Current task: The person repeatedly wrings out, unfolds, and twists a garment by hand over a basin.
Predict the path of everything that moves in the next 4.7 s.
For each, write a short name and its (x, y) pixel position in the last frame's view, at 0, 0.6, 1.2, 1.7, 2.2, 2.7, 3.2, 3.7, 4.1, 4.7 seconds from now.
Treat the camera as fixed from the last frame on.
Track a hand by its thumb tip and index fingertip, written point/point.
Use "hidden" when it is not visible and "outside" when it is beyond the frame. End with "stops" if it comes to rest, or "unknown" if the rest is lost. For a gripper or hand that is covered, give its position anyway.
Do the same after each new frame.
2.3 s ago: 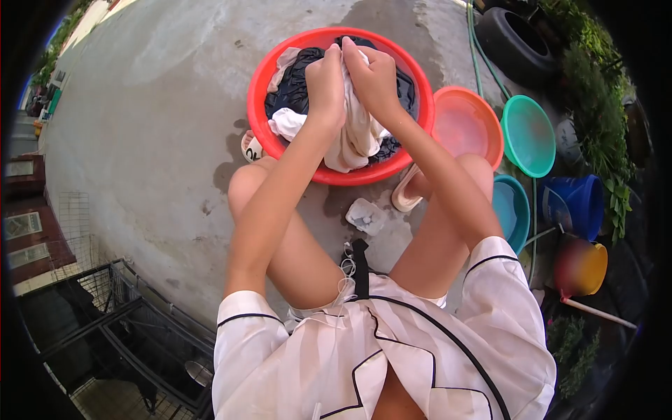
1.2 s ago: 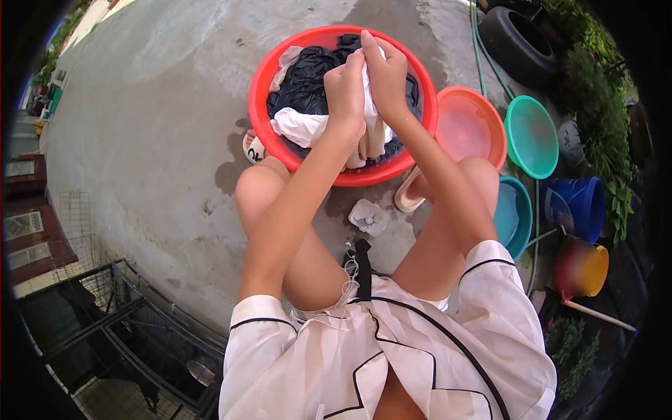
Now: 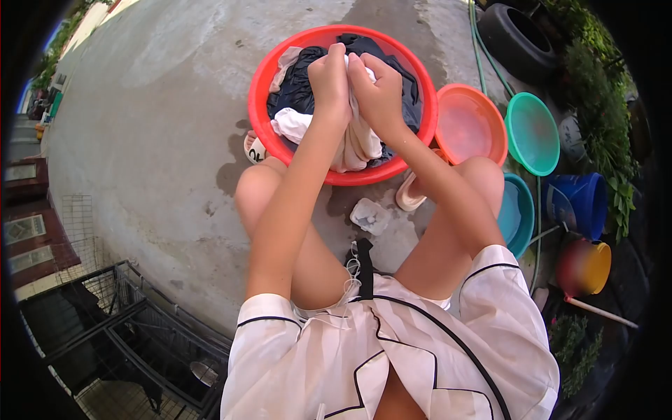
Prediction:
cream white garment: (358, 131) (378, 118) (360, 138) (378, 122) (356, 136) (369, 124) (363, 121) (342, 107) (364, 113) (379, 123)
left hand: (338, 45)/(349, 62) (364, 58)/(375, 79) (343, 46)/(352, 70) (369, 61)/(375, 87) (335, 48)/(345, 71) (353, 53)/(363, 75) (352, 47)/(358, 67) (360, 39)/(350, 41) (386, 79)/(379, 82) (350, 45)/(370, 56)
right hand: (354, 59)/(356, 75) (376, 44)/(372, 63) (354, 66)/(356, 84) (381, 39)/(376, 62) (355, 60)/(358, 81) (363, 42)/(361, 63) (356, 46)/(355, 63) (363, 88)/(357, 83) (398, 49)/(382, 44) (364, 37)/(370, 71)

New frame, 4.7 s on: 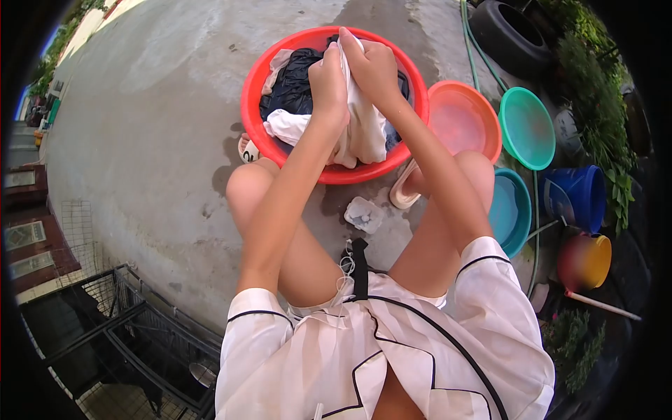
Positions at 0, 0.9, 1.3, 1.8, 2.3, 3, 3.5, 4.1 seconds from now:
cream white garment: (361, 118) (340, 136) (346, 134) (360, 118) (357, 117) (362, 115) (349, 121) (354, 113)
left hand: (330, 43)/(351, 53) (316, 46)/(329, 63) (330, 50)/(341, 63) (342, 50)/(358, 59) (340, 51)/(356, 66) (348, 52)/(364, 62) (330, 48)/(344, 62) (334, 48)/(354, 60)
right hand: (342, 34)/(351, 67) (325, 64)/(332, 87) (330, 62)/(338, 82) (352, 38)/(349, 64) (355, 40)/(354, 68) (355, 36)/(354, 62) (342, 43)/(340, 66) (343, 30)/(346, 53)

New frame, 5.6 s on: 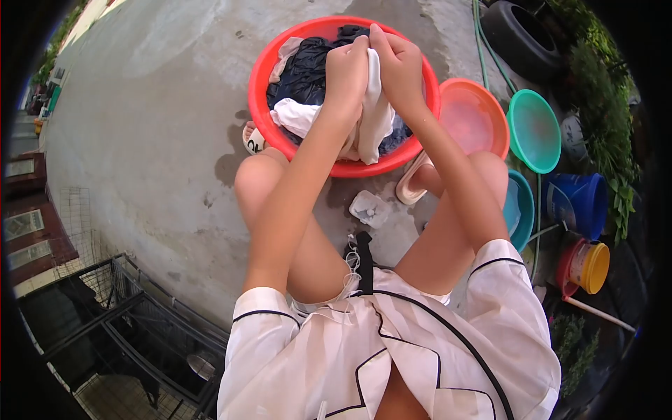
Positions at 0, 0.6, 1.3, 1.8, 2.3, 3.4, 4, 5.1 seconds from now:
cream white garment: (373, 113) (358, 127) (364, 118) (354, 134) (370, 117) (358, 119) (363, 123) (376, 119)
left hand: (366, 40)/(372, 59) (345, 34)/(347, 47) (349, 34)/(357, 58) (343, 33)/(349, 53) (359, 38)/(368, 61) (343, 30)/(350, 52) (339, 32)/(347, 53) (361, 35)/(373, 56)
right hand: (374, 29)/(372, 55) (348, 56)/(360, 75) (363, 43)/(367, 67) (343, 70)/(357, 87) (370, 32)/(371, 59) (355, 39)/(357, 65) (355, 41)/(356, 61) (374, 30)/(372, 54)

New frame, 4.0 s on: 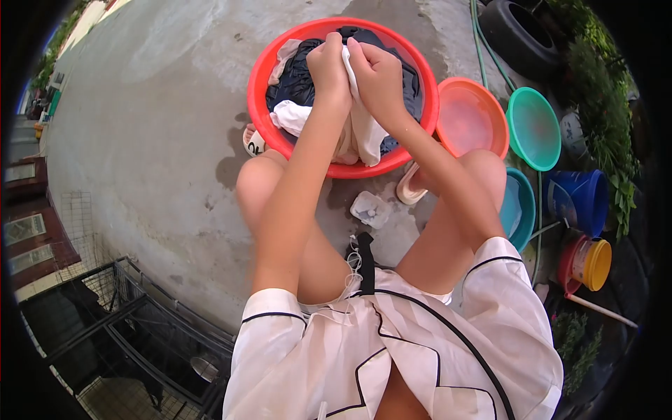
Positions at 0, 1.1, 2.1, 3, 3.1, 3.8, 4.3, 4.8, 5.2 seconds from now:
cream white garment: (361, 124) (373, 120) (361, 135) (374, 114) (359, 133) (370, 115) (352, 136) (371, 113) (373, 114)
left hand: (336, 35)/(344, 55) (357, 37)/(369, 58) (346, 43)/(357, 57) (359, 43)/(374, 54) (340, 40)/(349, 55) (355, 38)/(371, 56) (333, 38)/(339, 55) (355, 41)/(370, 54) (353, 42)/(366, 53)
right hand: (351, 44)/(353, 63) (370, 32)/(369, 56) (334, 69)/(354, 80) (365, 26)/(373, 50) (338, 57)/(352, 75) (362, 36)/(366, 58) (328, 73)/(345, 87) (360, 27)/(364, 48) (359, 31)/(365, 53)

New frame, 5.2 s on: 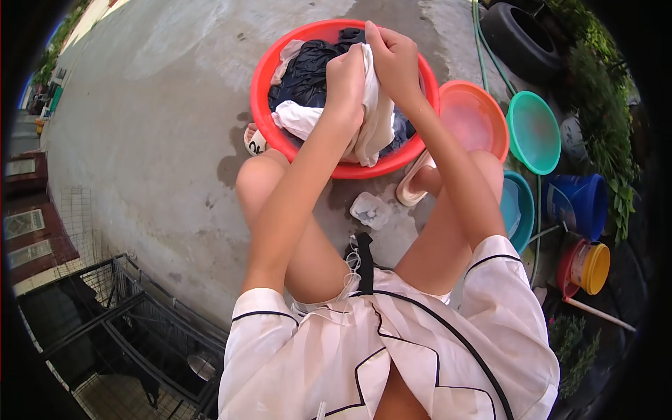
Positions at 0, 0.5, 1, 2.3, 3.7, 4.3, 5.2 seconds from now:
cream white garment: (375, 113) (370, 120) (356, 137) (378, 117) (349, 138) (372, 117) (351, 133)
left hand: (357, 43)/(369, 54) (357, 47)/(367, 62) (341, 39)/(343, 56) (366, 48)/(381, 58) (325, 34)/(335, 47) (358, 43)/(366, 60) (323, 35)/(333, 46)
right hand: (363, 32)/(368, 54) (358, 46)/(364, 69) (331, 77)/(350, 88) (369, 29)/(371, 50) (321, 81)/(345, 91) (362, 31)/(363, 51) (322, 70)/(337, 81)

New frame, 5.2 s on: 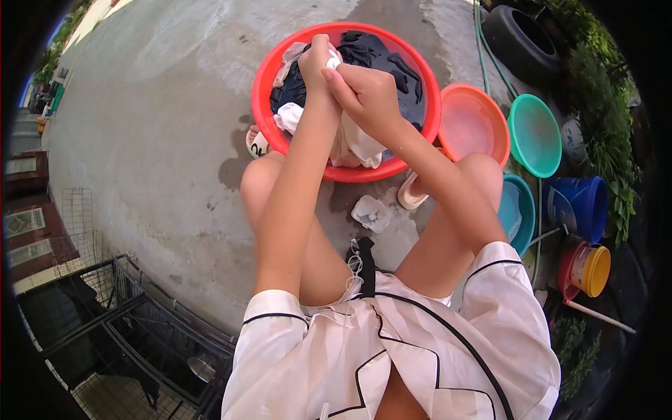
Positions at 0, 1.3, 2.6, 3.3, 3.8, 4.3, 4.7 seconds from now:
cream white garment: (354, 136) (379, 120) (366, 132) (372, 123) (357, 139) (379, 123) (381, 122)
left hand: (326, 38)/(337, 50) (360, 50)/(370, 63) (344, 42)/(354, 61) (349, 39)/(363, 58) (341, 41)/(350, 56) (366, 48)/(379, 71) (369, 49)/(381, 72)
right hand: (326, 74)/(341, 85) (366, 32)/(371, 55) (352, 50)/(360, 72) (362, 39)/(362, 59) (336, 77)/(351, 90) (377, 36)/(378, 58) (375, 33)/(380, 54)

